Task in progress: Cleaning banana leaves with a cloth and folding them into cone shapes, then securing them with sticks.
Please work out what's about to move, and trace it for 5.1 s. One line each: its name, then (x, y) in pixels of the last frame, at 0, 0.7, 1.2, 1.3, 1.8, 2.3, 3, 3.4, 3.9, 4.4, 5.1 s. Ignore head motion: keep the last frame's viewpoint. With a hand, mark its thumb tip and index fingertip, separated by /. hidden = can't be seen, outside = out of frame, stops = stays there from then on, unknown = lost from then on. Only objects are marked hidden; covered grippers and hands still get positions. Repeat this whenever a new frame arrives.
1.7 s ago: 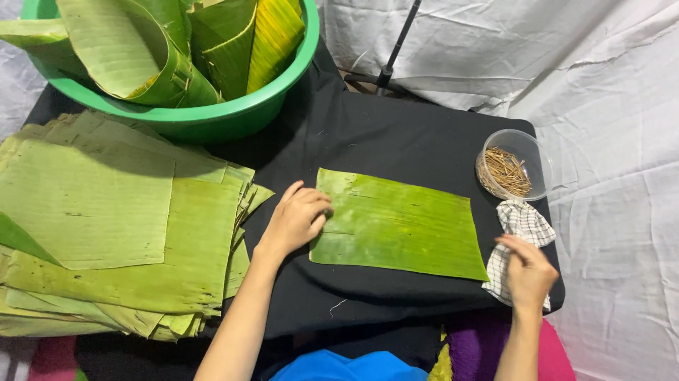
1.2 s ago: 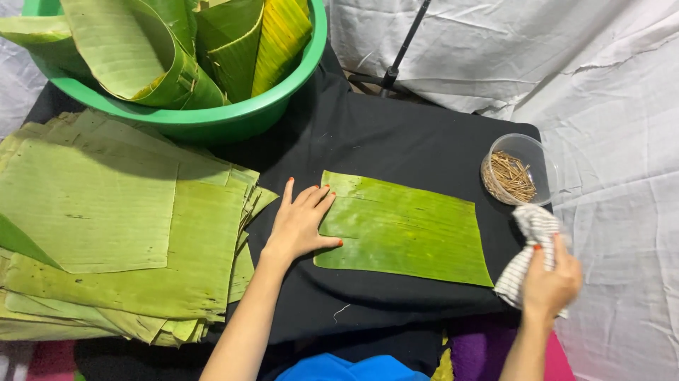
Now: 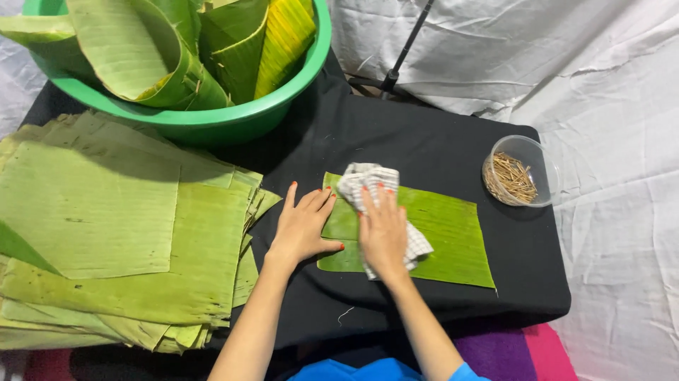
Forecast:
white checkered cloth: (382, 215) (367, 215) (429, 227) (388, 223) (488, 242) (538, 262) (544, 270) stops
rectangular green banana leaf piece: (408, 230) (409, 229) (394, 230) (415, 233) (401, 231) (406, 231) (396, 230) (406, 228) (409, 229) (422, 224) (409, 222)
left hand: (342, 247)/(333, 197) (344, 246)/(331, 197) (342, 247)/(332, 198) (343, 247)/(332, 199) (341, 249)/(331, 199) (341, 246)/(333, 198) (310, 224)/(329, 208) (308, 228)/(332, 214) (318, 264)/(340, 222) (301, 240)/(336, 221) (315, 209)/(333, 189)
right hand: (363, 216)/(362, 190) (346, 214)/(350, 187) (401, 217)/(416, 194) (359, 217)/(370, 190) (476, 237)/(481, 216) (523, 253)/(538, 239) (456, 256)/(480, 231) (478, 246)/(485, 233) (495, 260)/(482, 239) (509, 247)/(508, 239) (492, 232)/(496, 222)

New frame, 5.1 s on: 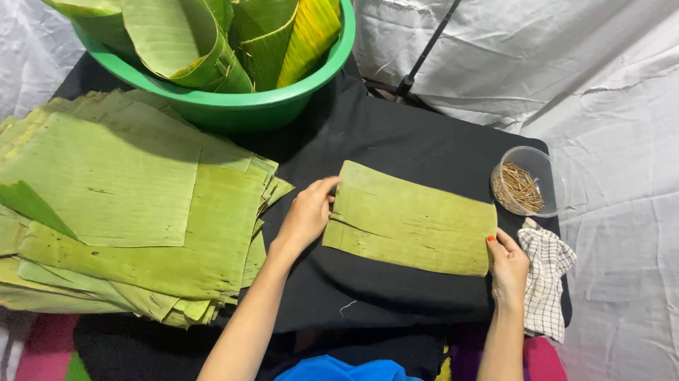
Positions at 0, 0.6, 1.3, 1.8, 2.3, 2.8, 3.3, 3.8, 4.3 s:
rectangular green banana leaf piece: (412, 221) (419, 220) (424, 244) (420, 245) (427, 258) (420, 248) (413, 245) (410, 240) (416, 236)
left hand: (322, 200)/(341, 181) (318, 214)/(341, 202) (360, 230)/(375, 200) (336, 222)/(367, 186) (376, 258)/(381, 185) (371, 228)/(371, 228) (364, 219)/(364, 221) (358, 217)/(362, 217) (368, 234)/(377, 217)
right hand: (491, 238)/(496, 229) (488, 241)/(496, 230) (488, 244)/(489, 230) (487, 242)/(487, 227) (488, 245)/(487, 229) (488, 243)/(490, 224) (410, 302)/(407, 275) (417, 299)/(405, 279) (419, 266)/(417, 262)

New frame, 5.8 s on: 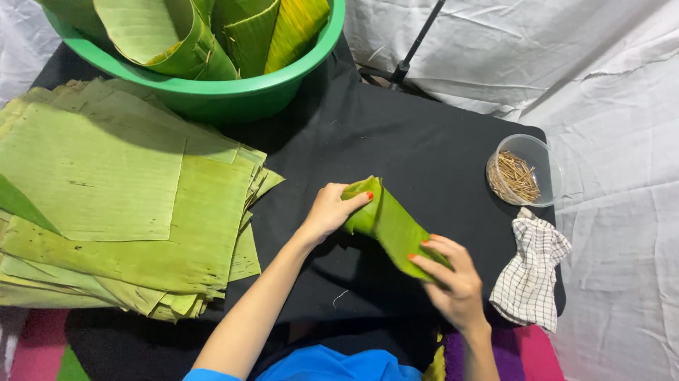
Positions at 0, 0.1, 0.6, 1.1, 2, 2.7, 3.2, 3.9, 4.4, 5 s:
rectangular green banana leaf piece: (397, 226) (389, 229) (386, 223) (385, 218) (406, 203) (397, 201) (403, 202) (403, 206) (401, 217) (392, 209)
left hand: (374, 198)/(367, 204) (372, 196)/(367, 203) (374, 201)/(373, 205) (375, 185)/(376, 189) (386, 219)/(380, 231) (389, 200)/(386, 214) (402, 199)/(398, 212) (394, 225)/(400, 224) (376, 223)/(379, 226) (392, 235)/(389, 237)
right hand: (415, 268)/(412, 257) (391, 286)/(395, 256) (385, 273)/(404, 220) (413, 240)/(414, 212) (393, 243)/(412, 214) (386, 241)/(412, 212) (400, 235)/(422, 207) (386, 249)/(404, 221) (390, 242)/(401, 229) (376, 243)/(411, 214)

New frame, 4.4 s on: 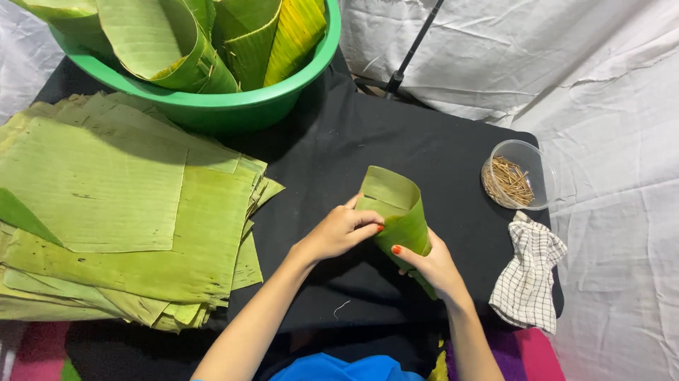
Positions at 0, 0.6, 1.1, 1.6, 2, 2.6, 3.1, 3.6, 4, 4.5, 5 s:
rectangular green banana leaf piece: (400, 221) (390, 214) (387, 220) (386, 218) (385, 216) (383, 213) (386, 217) (475, 217) (502, 193) (496, 186) (495, 188)
left hand: (375, 228)/(378, 231) (391, 239)/(388, 241) (389, 222)/(375, 234) (390, 245)/(388, 237) (398, 242)/(389, 237) (393, 242)/(386, 229) (391, 244)/(384, 232) (474, 240)/(475, 231) (502, 210)/(499, 205) (494, 198)/(492, 192) (493, 202)/(492, 195)
right hand: (390, 246)/(400, 233) (376, 248)/(409, 218) (375, 269)/(406, 207) (395, 256)/(412, 211) (393, 256)/(412, 211) (392, 257)/(400, 221) (400, 269)/(409, 225) (513, 255)/(505, 240) (560, 184)/(557, 174) (520, 177)/(517, 172) (514, 182)/(514, 181)

